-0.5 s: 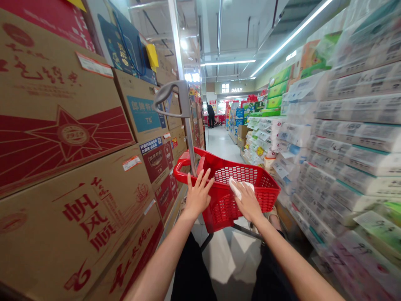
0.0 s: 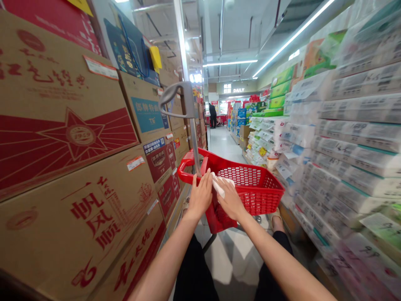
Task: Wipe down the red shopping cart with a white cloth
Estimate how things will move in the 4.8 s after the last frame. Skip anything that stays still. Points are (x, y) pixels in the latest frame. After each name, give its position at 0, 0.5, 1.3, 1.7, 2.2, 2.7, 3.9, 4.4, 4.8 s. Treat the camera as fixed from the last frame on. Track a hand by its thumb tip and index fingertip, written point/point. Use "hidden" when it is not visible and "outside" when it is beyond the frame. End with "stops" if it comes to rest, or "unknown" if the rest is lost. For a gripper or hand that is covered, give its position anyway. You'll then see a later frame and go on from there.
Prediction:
white cloth: (222, 185) (223, 184) (236, 187) (274, 192) (253, 191) (264, 195) (268, 199) (265, 204) (274, 205)
left hand: (210, 191)/(213, 173) (213, 190)/(216, 173) (221, 195)/(225, 179) (220, 194)/(223, 181) (226, 196)/(231, 183) (226, 197)/(231, 183) (221, 194)/(225, 177) (238, 204)/(244, 188) (235, 202)/(240, 191)
right hand: (220, 194)/(215, 178) (217, 191)/(213, 176) (234, 197)/(228, 181) (268, 197)/(264, 184) (252, 199)/(245, 184) (256, 200)/(251, 187) (270, 206)/(263, 191) (271, 218)/(261, 199) (278, 216)/(270, 200)

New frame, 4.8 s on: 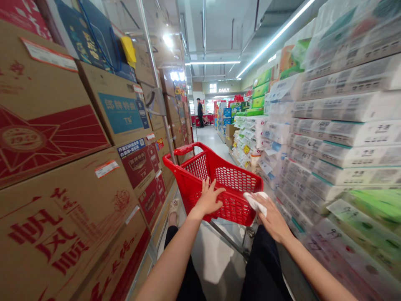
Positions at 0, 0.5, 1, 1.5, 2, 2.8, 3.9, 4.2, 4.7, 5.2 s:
red shopping cart: (217, 185) (216, 186) (215, 186) (213, 186) (211, 186) (212, 187) (213, 191) (214, 192) (216, 190) (214, 187)
white cloth: (256, 201) (253, 198) (239, 211) (247, 203) (247, 198) (248, 199) (248, 211) (242, 217) (238, 212) (235, 199)
left hand: (219, 202)/(224, 190) (220, 195)/(212, 184) (224, 199)/(218, 185) (223, 202)/(222, 187) (215, 203)/(219, 189) (212, 203)/(217, 189) (205, 207)/(213, 191) (197, 202)/(206, 189) (218, 202)/(216, 190) (225, 210)/(225, 197)
right hand: (260, 212)/(252, 197) (255, 208)/(249, 193) (240, 228)/(230, 208) (247, 215)/(238, 199) (249, 207)/(242, 193) (250, 207)/(243, 195) (247, 221)/(240, 210) (242, 230)/(233, 214) (240, 228)/(231, 210) (241, 207)/(231, 194)

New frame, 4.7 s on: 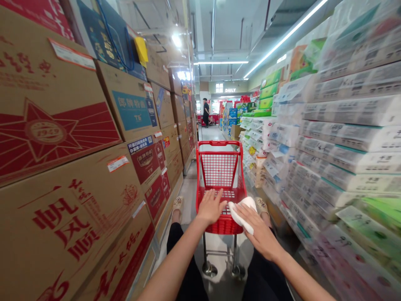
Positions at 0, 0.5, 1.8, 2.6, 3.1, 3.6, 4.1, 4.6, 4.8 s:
red shopping cart: (221, 189) (218, 187) (226, 185) stops
white cloth: (242, 212) (240, 199) (251, 204) (253, 203) (237, 213) (252, 210) (234, 211) (211, 205) (211, 205)
left hand: (222, 201)/(221, 190) (229, 210)/(230, 196) (225, 218)/(227, 195) unknown
right hand: (244, 228)/(236, 209) (245, 208)/(236, 194) (257, 217)/(246, 199) (257, 216)/(249, 198) (236, 230)/(225, 208) (241, 220)/(240, 198) (254, 212)/(248, 198) (249, 207)/(247, 193) (231, 212)/(232, 196)

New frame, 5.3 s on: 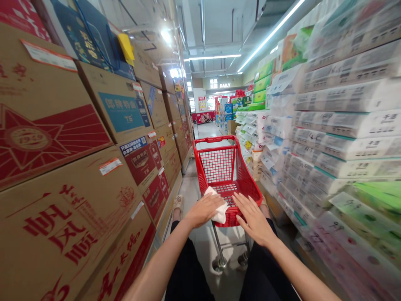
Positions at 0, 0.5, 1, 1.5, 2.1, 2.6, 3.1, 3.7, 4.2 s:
red shopping cart: (226, 183) (227, 178) (223, 180) (218, 180) (216, 181) (218, 183) (218, 185) (219, 185) (217, 181)
white cloth: (216, 205) (219, 198) (229, 206) (226, 198) (203, 183) (213, 185) (197, 182) (221, 190) (203, 182)
left hand: (219, 213)/(226, 203) (223, 200)/(224, 200) (232, 212)/(234, 204) (231, 198)/(232, 192) (206, 185)/(212, 176) (218, 187)/(221, 179) (201, 185)/(204, 176) (229, 196)/(228, 185) (213, 187)/(211, 176)
right hand: (238, 216)/(234, 198) (241, 206)/(235, 192) (251, 205)/(243, 193) (238, 203)/(236, 188) (244, 203)/(249, 185) (237, 199)/(240, 182) (235, 203)/(235, 186) (237, 209)/(238, 189) (241, 212)/(246, 191)

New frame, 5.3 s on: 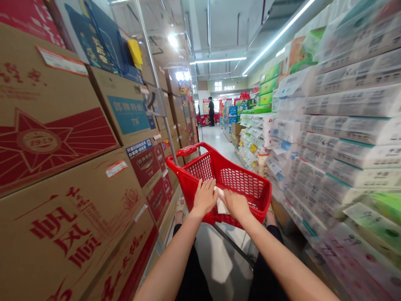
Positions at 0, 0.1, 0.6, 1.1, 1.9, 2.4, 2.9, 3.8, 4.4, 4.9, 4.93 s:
red shopping cart: (222, 186) (223, 185) (226, 187) (226, 184) (227, 183) (225, 185) (220, 189) (212, 189) (215, 189) (218, 190) (218, 190)
white cloth: (221, 201) (224, 202) (245, 219) (236, 209) (253, 212) (236, 215) (248, 213) (243, 211) (243, 209) (242, 201) (241, 202)
left hand: (217, 190)/(217, 181) (217, 190)/(218, 180) (215, 187)/(216, 177) (227, 197)/(228, 184) (233, 201)/(230, 191) (227, 204)/(223, 193) (226, 206)/(220, 192) (230, 230)/(233, 213) (225, 231)/(230, 217) (219, 229)/(225, 218) (219, 229)/(225, 218)
right hand: (222, 196)/(226, 194) (225, 197)/(229, 197) (248, 217)/(246, 215) (240, 208)/(236, 194) (254, 207)/(248, 202) (239, 222)/(233, 212) (245, 221)/(239, 205) (245, 219)/(235, 205) (243, 225)/(232, 209) (242, 213)/(231, 203) (241, 216)/(230, 205)

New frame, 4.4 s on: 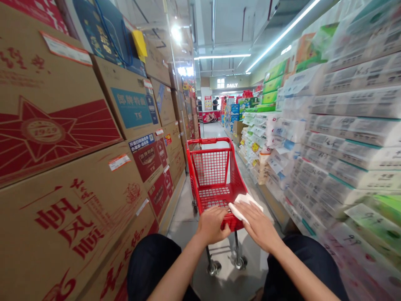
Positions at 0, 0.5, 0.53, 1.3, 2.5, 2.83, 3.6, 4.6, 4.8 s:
red shopping cart: (217, 186) (220, 187) (220, 187) (228, 190) (244, 184) (245, 184) stops
white cloth: (245, 207) (244, 199) (243, 199) (248, 194) (241, 193) (245, 195) (249, 194) (238, 201) (259, 191)
left hand: (227, 227)/(232, 214) (221, 225)/(227, 214) (221, 225)/(227, 215) (221, 220)/(225, 220) (232, 213)/(224, 195) (228, 210)/(227, 201) (227, 211)/(227, 200) (222, 213)/(224, 201) (217, 213)/(218, 199)
right hand: (245, 222)/(234, 206) (244, 210)/(233, 201) (243, 213)/(232, 202) (252, 202)/(242, 193) (246, 202)/(237, 189) (235, 205)/(231, 190) (238, 204)/(231, 188) (227, 207)/(221, 199) (246, 196)/(242, 191)

